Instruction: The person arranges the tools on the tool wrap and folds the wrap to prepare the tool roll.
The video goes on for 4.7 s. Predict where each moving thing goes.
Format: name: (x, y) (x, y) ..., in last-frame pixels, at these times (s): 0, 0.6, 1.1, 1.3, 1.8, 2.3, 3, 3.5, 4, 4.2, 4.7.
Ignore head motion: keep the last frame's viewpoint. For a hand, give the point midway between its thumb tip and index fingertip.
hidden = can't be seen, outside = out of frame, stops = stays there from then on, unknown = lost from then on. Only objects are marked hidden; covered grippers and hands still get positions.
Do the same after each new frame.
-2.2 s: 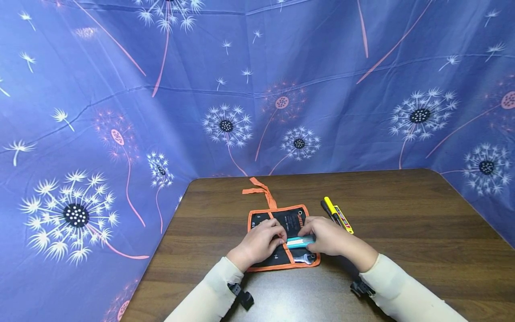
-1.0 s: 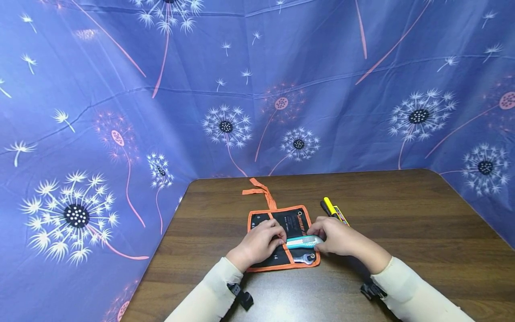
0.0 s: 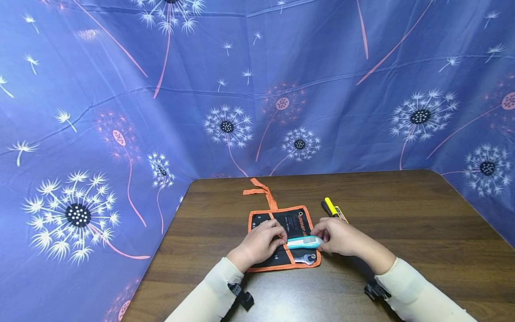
right hand: (321, 244) (319, 244) (315, 244) (313, 244) (309, 244) (304, 245) (304, 244) (305, 244) (307, 241) (308, 238) (320, 228)

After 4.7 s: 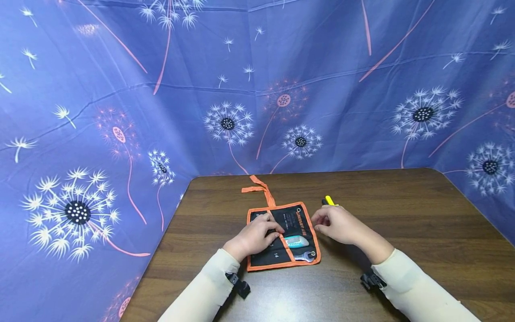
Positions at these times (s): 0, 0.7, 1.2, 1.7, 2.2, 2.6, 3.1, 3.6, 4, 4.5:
yellow box cutter: (345, 219) (345, 219) (345, 219) (348, 215) (348, 215) (348, 215) (347, 214) (345, 208) (335, 206) (325, 210)
right hand: (321, 226) (345, 215) (351, 223) (359, 223) (358, 222) (359, 224) (360, 222) (359, 216) (351, 214) (340, 216)

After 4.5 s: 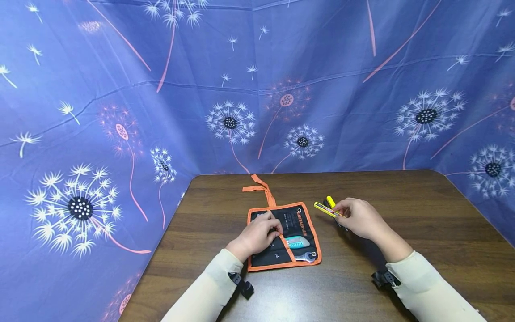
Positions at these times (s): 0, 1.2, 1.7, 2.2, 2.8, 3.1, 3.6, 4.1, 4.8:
yellow box cutter: (327, 210) (311, 217) (306, 220) (303, 224) (298, 230) (297, 232) (294, 234) (291, 236) (296, 236)
right hand: (342, 216) (326, 222) (321, 224) (317, 227) (310, 232) (309, 233) (306, 234) (301, 237) (306, 238)

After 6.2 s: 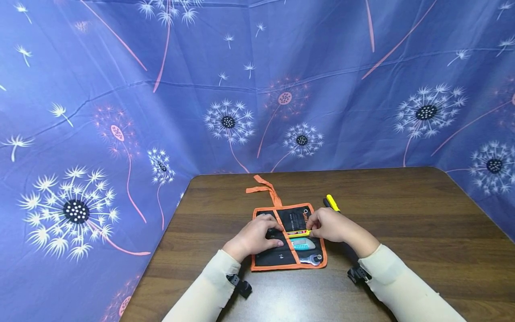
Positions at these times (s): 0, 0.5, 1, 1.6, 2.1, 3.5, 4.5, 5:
yellow box cutter: (299, 233) (299, 234) (294, 234) (291, 234) (290, 237) stops
right hand: (315, 236) (312, 236) (307, 235) (298, 235) (295, 237) (326, 208) (344, 212) (345, 214)

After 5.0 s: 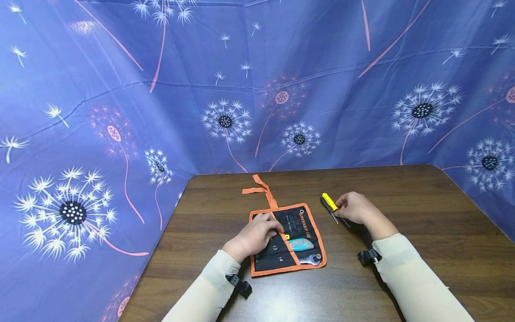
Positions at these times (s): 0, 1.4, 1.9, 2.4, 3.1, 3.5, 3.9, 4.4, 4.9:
yellow-handled screwdriver: (331, 203) (330, 202) (325, 198) (314, 202) (301, 211) (295, 221) (296, 226) (295, 229) (292, 231)
right hand: (343, 212) (343, 212) (339, 207) (330, 208) (316, 216) (312, 222) (311, 224) (309, 228) (306, 231)

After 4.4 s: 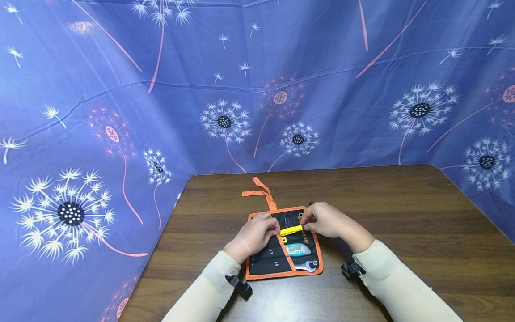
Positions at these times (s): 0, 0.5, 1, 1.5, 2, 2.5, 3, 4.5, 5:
yellow-handled screwdriver: (294, 229) (291, 231) (290, 232) (290, 232) (288, 231) (288, 231) (288, 231) (282, 231) (279, 233)
right hand: (308, 228) (304, 231) (303, 234) (302, 234) (303, 233) (303, 233) (303, 234) (293, 234) (289, 236)

